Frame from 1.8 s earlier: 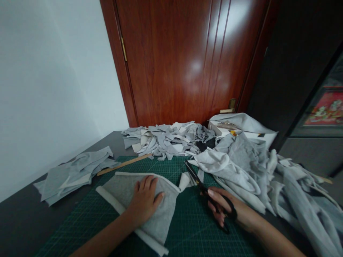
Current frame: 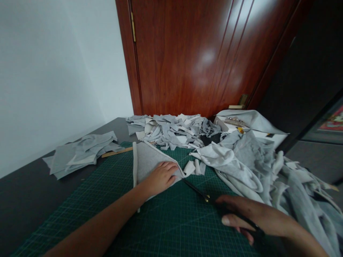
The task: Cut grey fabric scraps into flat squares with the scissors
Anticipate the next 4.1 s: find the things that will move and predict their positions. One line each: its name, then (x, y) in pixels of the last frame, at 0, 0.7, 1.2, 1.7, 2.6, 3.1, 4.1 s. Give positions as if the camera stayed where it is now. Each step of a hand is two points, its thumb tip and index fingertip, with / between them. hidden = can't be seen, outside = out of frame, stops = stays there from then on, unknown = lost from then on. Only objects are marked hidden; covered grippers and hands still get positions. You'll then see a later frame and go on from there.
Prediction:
black scissors: (215, 203) (211, 199) (207, 196) (206, 195) (200, 191) (195, 188) (191, 190)
left hand: (176, 177)/(181, 171) (181, 177)/(185, 170) (183, 180)/(184, 166) (181, 177)/(181, 163) (181, 175)/(177, 161) (181, 176)/(176, 157) (181, 176)/(175, 156)
right hand: (222, 219)/(217, 214) (215, 210)/(212, 207) (207, 206)/(206, 203) (207, 203)/(208, 202) (203, 197)/(205, 202) (192, 198)/(198, 197) (187, 196)/(196, 202)

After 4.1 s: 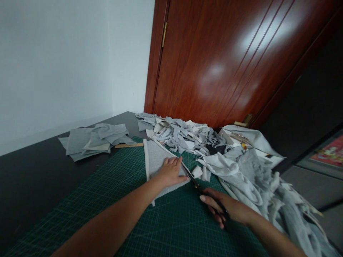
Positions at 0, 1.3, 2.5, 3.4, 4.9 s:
grey fabric piece with curled edges: (162, 169) (164, 175) stops
left hand: (189, 178)/(184, 158) (182, 173)/(182, 165) (185, 177)/(181, 159) stops
right hand: (200, 196)/(205, 204) (207, 206)/(209, 210) (200, 207)/(200, 194) (206, 195)/(206, 201) (200, 194)/(204, 201)

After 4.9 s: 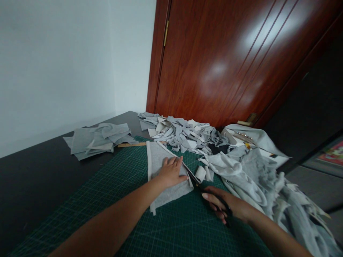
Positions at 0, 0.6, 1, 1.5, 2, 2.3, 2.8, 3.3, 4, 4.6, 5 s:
black scissors: (201, 189) (202, 188) (210, 198) (202, 186) (200, 182) (197, 181) (195, 179) (199, 183) (222, 221) (216, 210) (214, 209)
grey fabric piece with curled edges: (166, 176) (166, 176) (166, 177) (166, 178) (167, 179) (167, 178) (167, 178) (165, 180) (175, 207) (176, 211) (176, 211)
left hand: (187, 177)/(183, 158) (187, 176)/(183, 157) (191, 183)/(187, 163) (179, 170)/(184, 155) (183, 172)/(183, 150) (183, 172)/(183, 149) (183, 173)/(181, 148) (183, 175)/(182, 152) (185, 185)/(188, 186) (185, 185)/(195, 180) (181, 184)/(189, 177)
right hand: (203, 193)/(207, 201) (202, 193)/(206, 197) (216, 205)/(212, 206) (204, 192)/(206, 198) (201, 189)/(205, 194) (195, 187)/(202, 190) (195, 183)/(202, 188) (198, 187)/(203, 193) (236, 252)/(222, 230) (226, 242)/(216, 210) (214, 234)/(209, 215)

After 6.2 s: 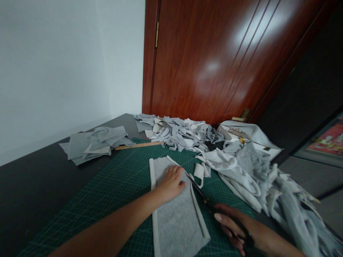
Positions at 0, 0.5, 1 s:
right hand: (216, 215)/(218, 225) (215, 213)/(217, 222) (213, 213)/(212, 217)

